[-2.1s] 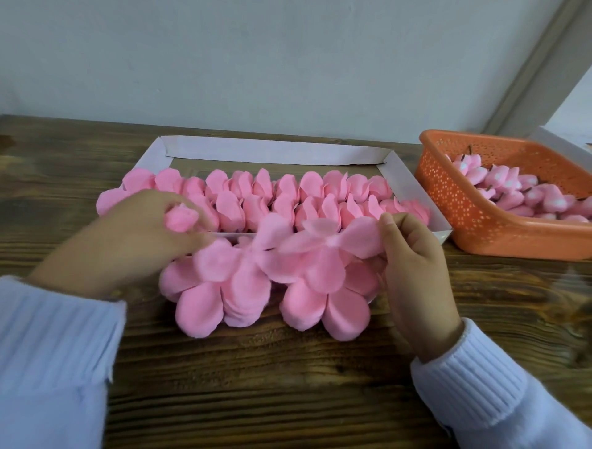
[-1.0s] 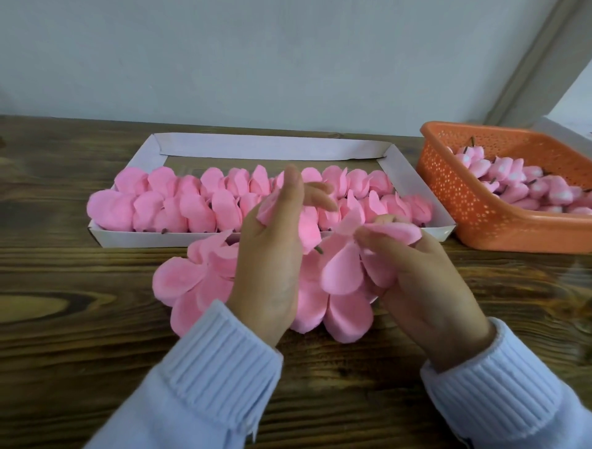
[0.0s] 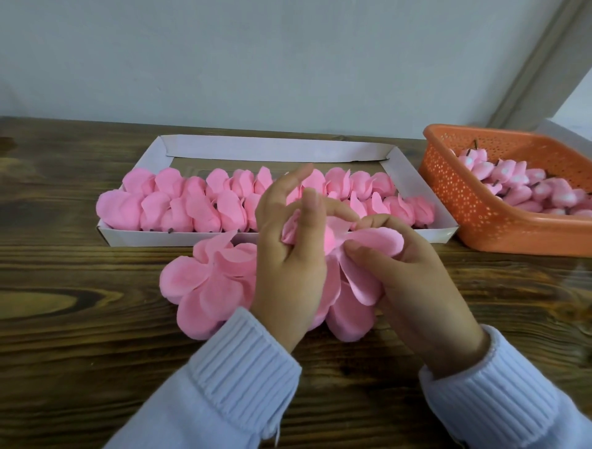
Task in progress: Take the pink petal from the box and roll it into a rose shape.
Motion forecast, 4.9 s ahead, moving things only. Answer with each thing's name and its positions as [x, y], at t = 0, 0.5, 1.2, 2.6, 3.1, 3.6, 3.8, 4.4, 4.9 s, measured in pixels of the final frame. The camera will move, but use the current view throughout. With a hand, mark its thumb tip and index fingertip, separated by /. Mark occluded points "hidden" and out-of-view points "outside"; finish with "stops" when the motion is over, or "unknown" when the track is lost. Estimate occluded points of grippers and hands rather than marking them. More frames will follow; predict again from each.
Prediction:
pink rolled rose: [305, 231] [305, 231] [332, 231] [332, 239] [301, 214] [322, 223] [327, 224] [327, 239] [300, 221]
pink five-lobed petal sheet: [350, 248] [343, 241] [354, 269] [358, 253] [329, 245] [342, 246] [343, 244] [353, 272] [339, 251]
left hand: [314, 182]/[355, 201] [306, 183]/[327, 157] [380, 247]/[341, 166] [372, 239]/[383, 225] [356, 199]/[352, 231] [358, 215]/[373, 230] [366, 216]/[373, 238] [387, 251]/[393, 223] [341, 214]/[362, 207]
right hand: [345, 248]/[350, 238] [348, 243]/[341, 225] [333, 252]/[321, 226] [361, 229]/[363, 227] [357, 237]/[366, 209] [329, 255]/[335, 222] [343, 252]/[329, 219] [344, 247]/[316, 242] [357, 239]/[351, 217]

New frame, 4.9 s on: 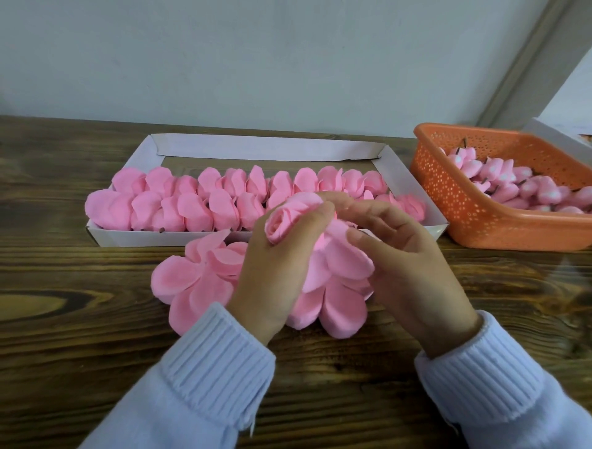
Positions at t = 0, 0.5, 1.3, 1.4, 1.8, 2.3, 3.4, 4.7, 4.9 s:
pink rolled rose: [292, 218] [300, 222] [323, 235] [323, 235] [286, 213] [313, 219] [340, 230] [331, 237] [330, 236]
pink five-lobed petal sheet: [331, 248] [338, 250] [354, 244] [354, 244] [314, 220] [338, 246] [360, 239] [361, 240] [358, 236]
left hand: [332, 212]/[353, 205] [332, 214]/[354, 199] [360, 230]/[370, 239] [360, 232]/[370, 241] [316, 186]/[330, 220] [368, 227]/[374, 214] [389, 286]/[370, 222] [382, 234]/[384, 247] [382, 233]/[390, 242]
right hand: [349, 236]/[342, 214] [342, 231]/[338, 239] [353, 227]/[354, 238] [350, 230]/[352, 239] [347, 227]/[359, 206] [329, 252]/[339, 202] [354, 229]/[316, 224] [353, 222]/[361, 228] [349, 229]/[360, 222]

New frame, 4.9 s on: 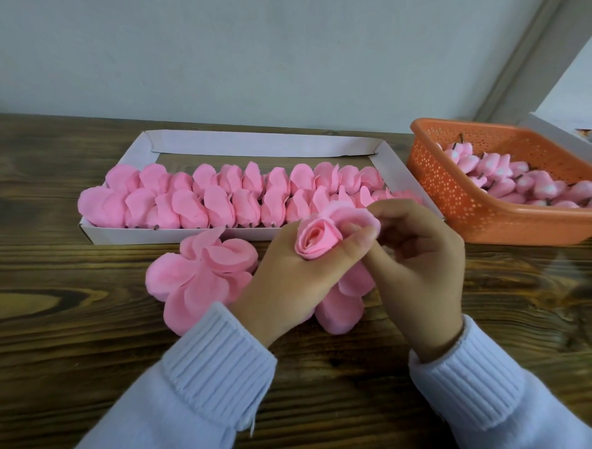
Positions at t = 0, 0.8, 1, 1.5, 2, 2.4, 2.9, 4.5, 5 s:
pink rolled rose: [325, 232] [314, 226] [326, 228] [323, 242] [321, 237] [330, 248] [330, 250] [308, 219] [331, 233]
pink five-lobed petal sheet: [353, 231] [347, 239] [356, 226] [362, 234] [353, 224] [360, 231] [364, 229] [332, 211] [348, 225]
left hand: [377, 229]/[386, 237] [364, 219]/[360, 226] [388, 240]/[367, 222] [382, 263]/[379, 244] [376, 256]/[373, 256] [387, 272]/[385, 259] [395, 281]/[380, 276] [357, 211]/[361, 218] [382, 268]/[367, 246]
right hand: [344, 225]/[355, 218] [334, 237]/[324, 209] [339, 236]/[315, 214] [335, 236]/[302, 228] [349, 223]/[355, 223] [368, 211]/[370, 226] [351, 224]/[358, 225] [349, 219]/[353, 223] [397, 207]/[381, 202]

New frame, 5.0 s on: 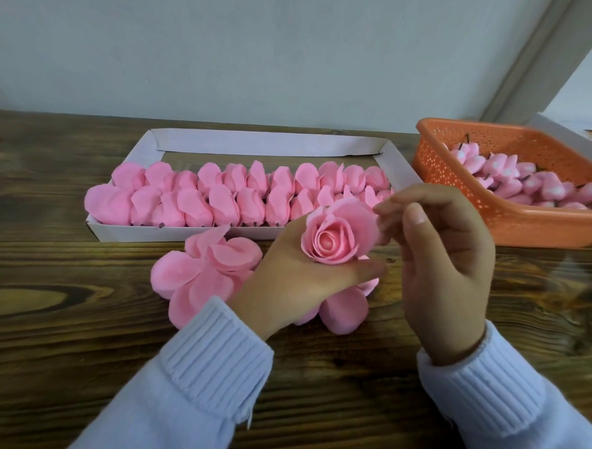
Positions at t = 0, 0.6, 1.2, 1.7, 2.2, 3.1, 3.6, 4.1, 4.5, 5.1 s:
pink rolled rose: [337, 232] [343, 245] [314, 217] [310, 223] [310, 224] [323, 228] [309, 229] [317, 232] [318, 231] [306, 228]
pink five-lobed petal sheet: [353, 225] [366, 239] [334, 206] hidden hidden hidden hidden hidden hidden hidden
left hand: [388, 268]/[373, 246] [377, 281]/[374, 244] [373, 229]/[369, 230] [360, 199]/[363, 215] [372, 226]/[366, 227] [383, 239]/[377, 236] [373, 229]/[371, 247] [381, 235]/[381, 242] [381, 235]/[383, 246] [369, 217]/[366, 239]
right hand: [403, 206]/[387, 201] [365, 229]/[350, 190] [337, 241]/[339, 268] [336, 239]/[300, 220] [339, 228]/[292, 215] [336, 236]/[302, 243] [328, 240]/[303, 234] [333, 238]/[300, 252] [332, 239]/[295, 255] [331, 242]/[294, 213]

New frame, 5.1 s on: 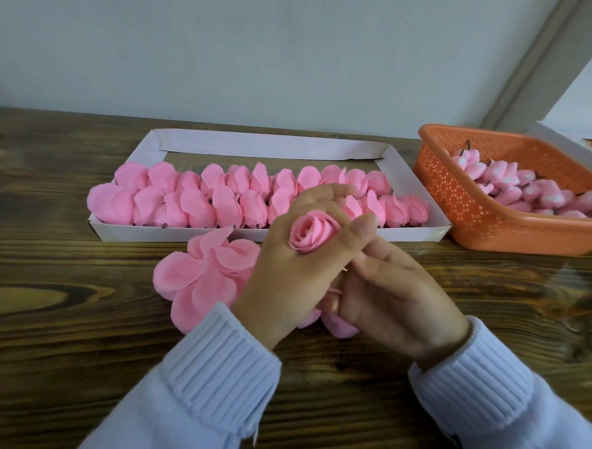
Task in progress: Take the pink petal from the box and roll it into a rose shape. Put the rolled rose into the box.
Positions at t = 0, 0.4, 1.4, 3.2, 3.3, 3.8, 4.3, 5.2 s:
pink rolled rose: [314, 231] [312, 235] [369, 146] [399, 174] stops
pink five-lobed petal sheet: hidden hidden [331, 275] [331, 275] [331, 275] [331, 275] [330, 274] [334, 257]
left hand: [376, 222]/[372, 243] [370, 215]/[380, 247] [266, 172]/[257, 151] [308, 220]/[313, 195] [310, 222]/[317, 198] [308, 258]/[311, 243] [309, 241]/[310, 222] [320, 228]/[317, 239]
right hand: [337, 246]/[299, 216] [333, 245]/[301, 233] [362, 153]/[363, 169] [504, 175]/[493, 175] [496, 199]/[493, 201] unknown

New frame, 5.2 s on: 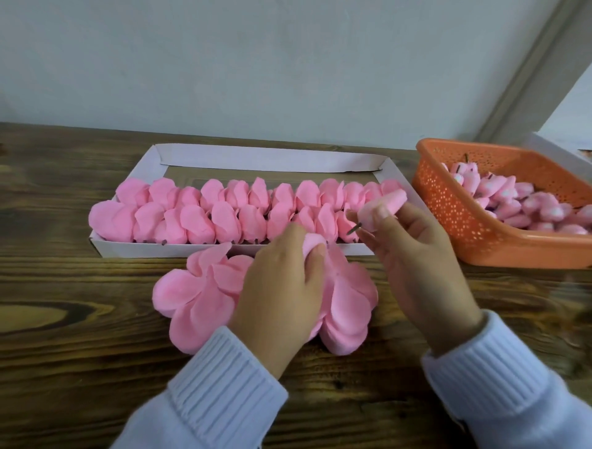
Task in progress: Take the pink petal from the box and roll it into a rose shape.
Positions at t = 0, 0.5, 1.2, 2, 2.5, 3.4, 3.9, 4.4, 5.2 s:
pink bud with stem: [381, 210] [376, 223] [367, 244] [354, 243] [349, 248] [322, 259] [332, 269] [307, 247] [316, 250]
pink five-lobed petal sheet: [331, 276] [337, 253] [325, 257] [323, 258] [337, 258] [333, 250] [350, 278] [342, 262] [347, 259]
left hand: [318, 245]/[315, 257] [347, 243]/[361, 231] [323, 246]/[330, 246] [318, 238]/[331, 235] [348, 242]/[364, 234] [352, 256]/[359, 244] [370, 267]/[379, 258] [347, 238]/[363, 226] [360, 234]/[361, 211]
right hand: [372, 204]/[359, 209] [360, 228]/[352, 221] [343, 250]/[355, 228] [339, 251]/[340, 230] [326, 265]/[328, 240] [327, 276]/[315, 243] [363, 236]/[355, 237] [353, 253]/[353, 209] [339, 260]/[355, 199]

